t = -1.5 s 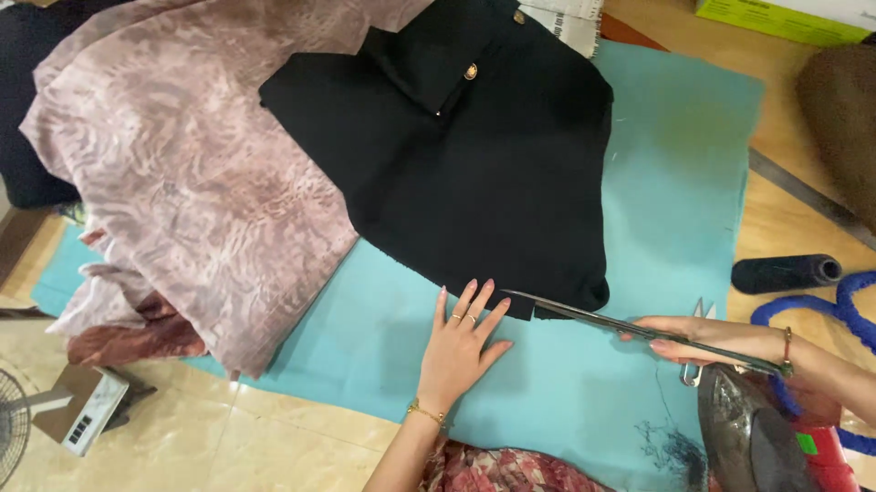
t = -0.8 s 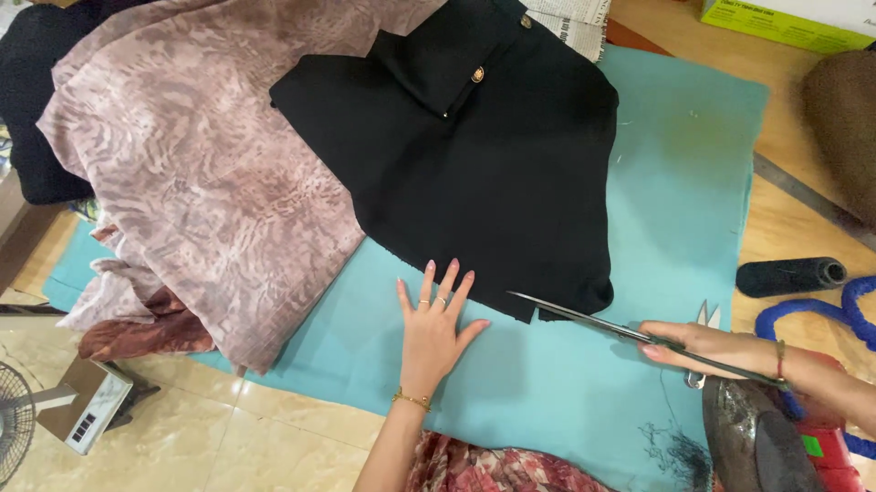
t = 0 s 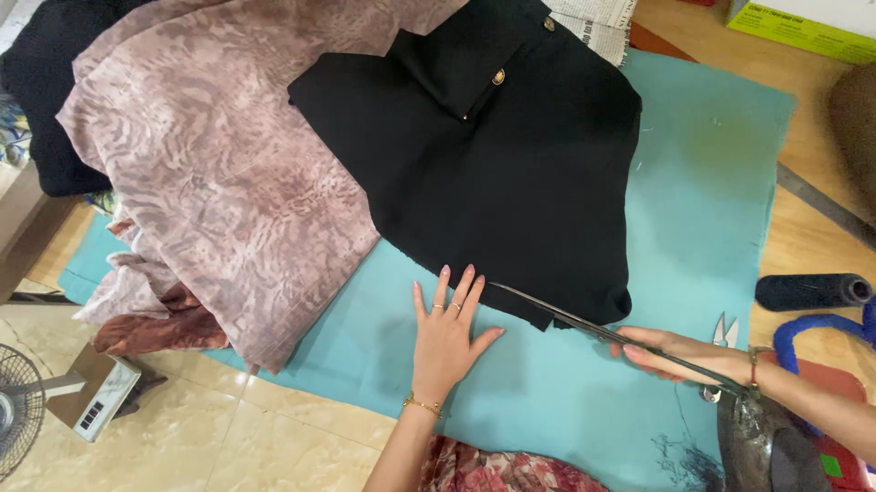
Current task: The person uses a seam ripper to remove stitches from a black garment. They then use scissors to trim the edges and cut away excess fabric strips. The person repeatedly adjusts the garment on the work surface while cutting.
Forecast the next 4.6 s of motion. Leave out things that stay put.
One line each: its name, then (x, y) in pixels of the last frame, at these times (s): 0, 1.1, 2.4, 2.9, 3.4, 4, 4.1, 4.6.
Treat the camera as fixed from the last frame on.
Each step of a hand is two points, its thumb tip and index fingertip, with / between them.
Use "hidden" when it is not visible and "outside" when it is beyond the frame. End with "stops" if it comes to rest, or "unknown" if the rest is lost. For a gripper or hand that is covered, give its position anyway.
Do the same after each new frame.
black garment with gold buttons: (490, 169) (490, 169) (485, 169) (485, 156) (493, 124) (466, 201) (461, 202) (444, 209)
large black tailor's scissors: (609, 336) (584, 340) (656, 245) stops
left hand: (503, 328)/(480, 278) (475, 318)/(458, 272) (399, 214)/(403, 214) (390, 188)/(415, 180) outside (260, 240)/(256, 253) (248, 235)/(243, 251) (367, 310)/(352, 294)
right hand: (619, 349)/(615, 359) (593, 343)/(601, 362) (552, 319)/(557, 312) (559, 275)/(526, 265) (731, 169)/(702, 135) (561, 342)/(559, 348) (561, 352)/(545, 371) (541, 339)/(528, 309)

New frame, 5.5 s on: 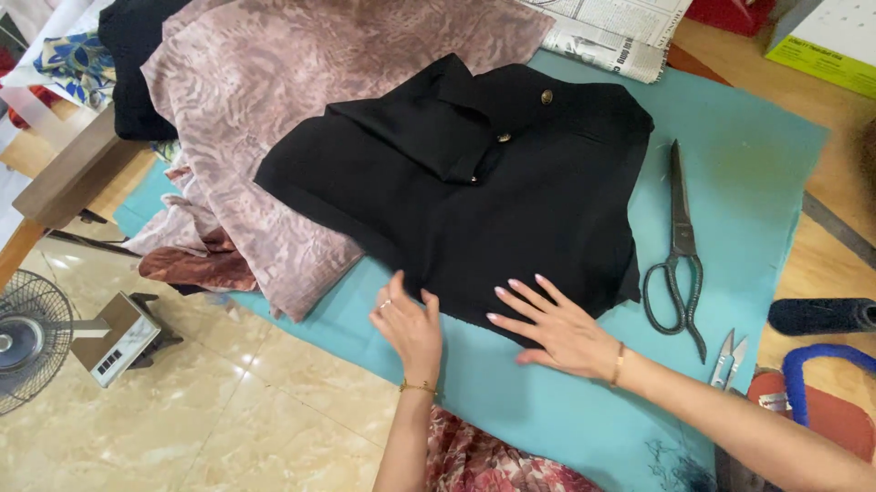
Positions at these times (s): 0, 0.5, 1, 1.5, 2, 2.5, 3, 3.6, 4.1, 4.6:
large black tailor's scissors: (682, 243) (682, 242) (752, 242) (687, 361) (645, 354) (631, 351) (621, 353) (593, 350) (564, 346) (555, 339)
left hand: (421, 289)/(403, 276) (544, 382)/(533, 328) (562, 393)/(555, 343) (474, 307)/(446, 272) (528, 361)/(508, 319) (529, 363)/(509, 323) (529, 362)/(498, 323) stops
right hand: (516, 364)/(492, 316) (673, 312)/(695, 252) (739, 290)/(740, 265) (713, 384)/(684, 360) (662, 370)/(625, 351) (642, 363)/(615, 344) (629, 360)/(603, 354) (602, 357)/(587, 365) (578, 345)/(561, 363) (570, 336)/(557, 359)

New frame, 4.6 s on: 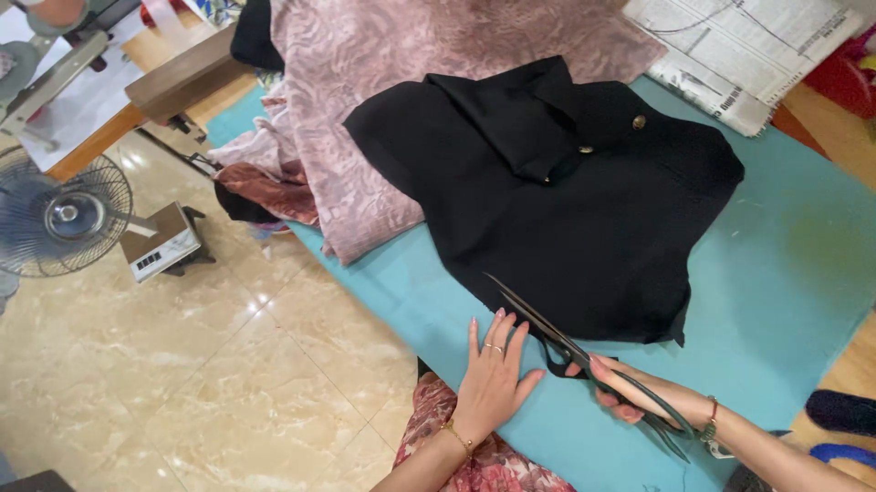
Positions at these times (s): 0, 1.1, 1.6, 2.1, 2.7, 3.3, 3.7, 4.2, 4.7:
black garment with gold buttons: (558, 202) (558, 202) (546, 192) (532, 175) (538, 148) (525, 169) (523, 172) (527, 175) (527, 179)
large black tailor's scissors: (578, 355) (731, 270) (736, 270) (714, 256) stops
left hand: (542, 371)/(521, 324) (423, 250)/(406, 235) (467, 244)/(471, 236) (490, 247)/(495, 230) outside (383, 107)/(395, 112) (376, 117)/(379, 118) (378, 108)/(409, 125) (353, 164)/(378, 154)
right hand: (592, 360)/(571, 379) (700, 301)/(739, 292) (712, 306)/(757, 281) (509, 284)/(511, 241) (565, 314)/(552, 275) (526, 319)/(539, 289) (502, 348)/(508, 318) (550, 212)/(575, 182) (608, 233)/(628, 207)

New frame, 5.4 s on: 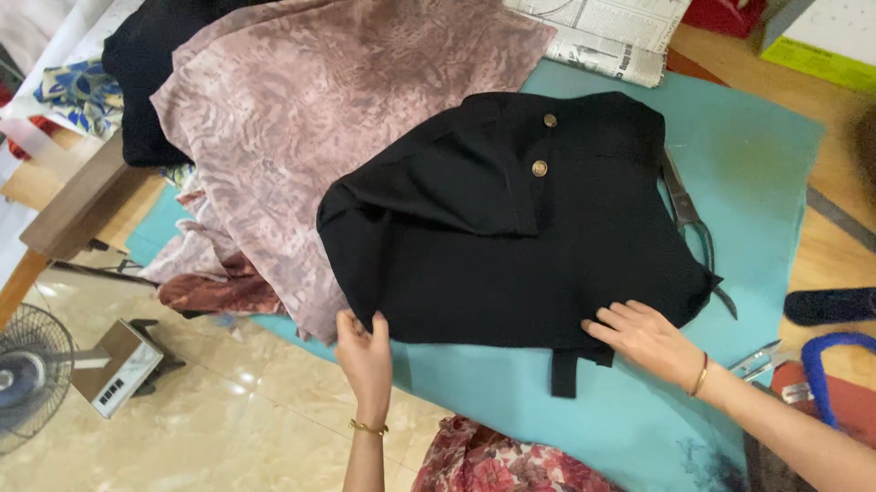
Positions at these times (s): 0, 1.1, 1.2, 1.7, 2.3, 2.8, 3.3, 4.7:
black garment with gold buttons: (513, 230) (538, 246) stops
large black tailor's scissors: (684, 212) (684, 212) (683, 210) (682, 207) (714, 205) (708, 273) (686, 355) (635, 358)
left hand: (379, 309)/(367, 320) (604, 395)/(583, 347) (612, 401)/(588, 353) (579, 384)/(527, 350) (564, 381)/(526, 351) (558, 379)/(525, 351) (559, 378)/(525, 349) (489, 359)/(472, 333)
right hand: (612, 334)/(580, 316) (705, 271)/(699, 231) (707, 262)/(708, 214) (710, 258)/(706, 229) (726, 247)/(732, 227) (776, 306)/(721, 293) (725, 372)/(685, 346) (653, 374)/(621, 348)

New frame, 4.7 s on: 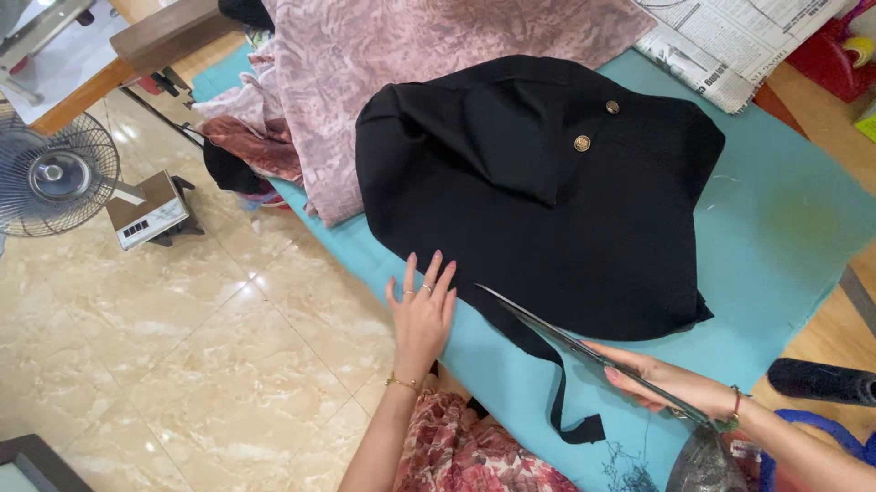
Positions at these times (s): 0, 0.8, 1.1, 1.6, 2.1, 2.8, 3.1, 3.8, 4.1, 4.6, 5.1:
black garment with gold buttons: (542, 198) (542, 198) (542, 198) (542, 198) (542, 198) (542, 198) (542, 198) (542, 198) (542, 198) (537, 195) (567, 196)
large black tailor's scissors: (591, 354) (567, 342) (564, 341) (565, 343) (551, 330) (530, 311) (526, 308) (514, 299) (531, 304) (766, 252) (751, 224)
left hand: (457, 294)/(451, 264) (443, 280)/(432, 248) (448, 293)/(443, 258) (440, 282)/(431, 248) (443, 282)/(430, 248) (446, 282)/(412, 243) (446, 281)/(412, 243) (448, 281)/(407, 240) (446, 282)/(408, 240) (396, 213)/(365, 194) (507, 271)/(489, 280)
right hand: (601, 370)/(583, 343) (574, 357)/(559, 331) (572, 357)/(557, 332) (580, 359)/(564, 333) (570, 343)/(556, 325) (544, 324)/(535, 306) (535, 322)/(527, 302) (520, 310)/(514, 293) (548, 321)/(535, 298) (733, 263)/(785, 246) (685, 254)/(718, 226)

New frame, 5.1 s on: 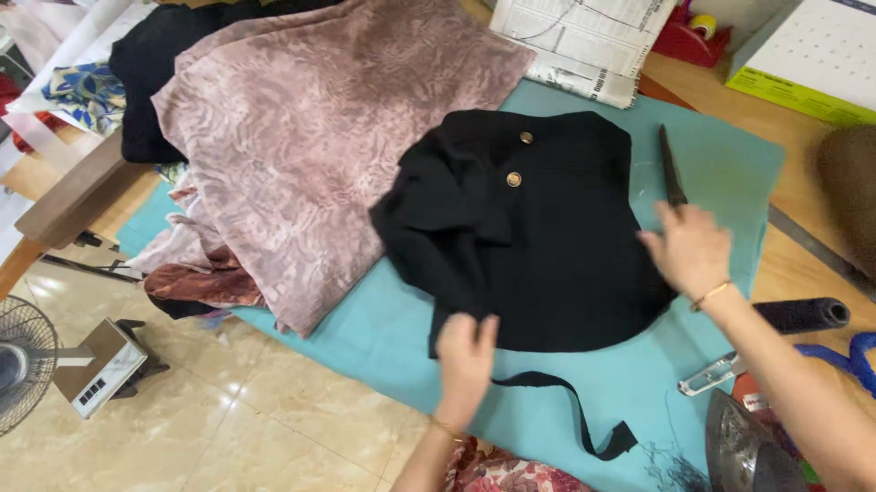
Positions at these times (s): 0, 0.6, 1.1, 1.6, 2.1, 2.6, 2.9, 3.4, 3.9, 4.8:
black garment with gold buttons: (517, 235) (532, 222) (531, 224) (466, 121) (459, 172) (466, 182) (468, 181) (471, 184) (470, 165) (495, 151)
small silver thread snips: (712, 374) (712, 374) (712, 374) (712, 374) (712, 374) (712, 374) (729, 366) (678, 332) (521, 344) (541, 341)
left hand: (490, 318)/(477, 333) (417, 249)/(406, 230) (413, 171)/(419, 155) (383, 130)/(355, 91) (389, 177)/(367, 186) (370, 253)/(375, 259) (447, 288)/(448, 281) (463, 292)/(460, 301) (480, 274)/(481, 265) (524, 276)/(532, 278)
right hand: (635, 241)/(651, 208) (538, 245)/(534, 243) (567, 258)/(577, 205) (523, 259)/(522, 230) (506, 310)/(495, 276) (541, 331)/(549, 299) (677, 350)/(702, 340) (674, 350)/(696, 326) (538, 326)/(509, 323) (559, 318)/(529, 323)

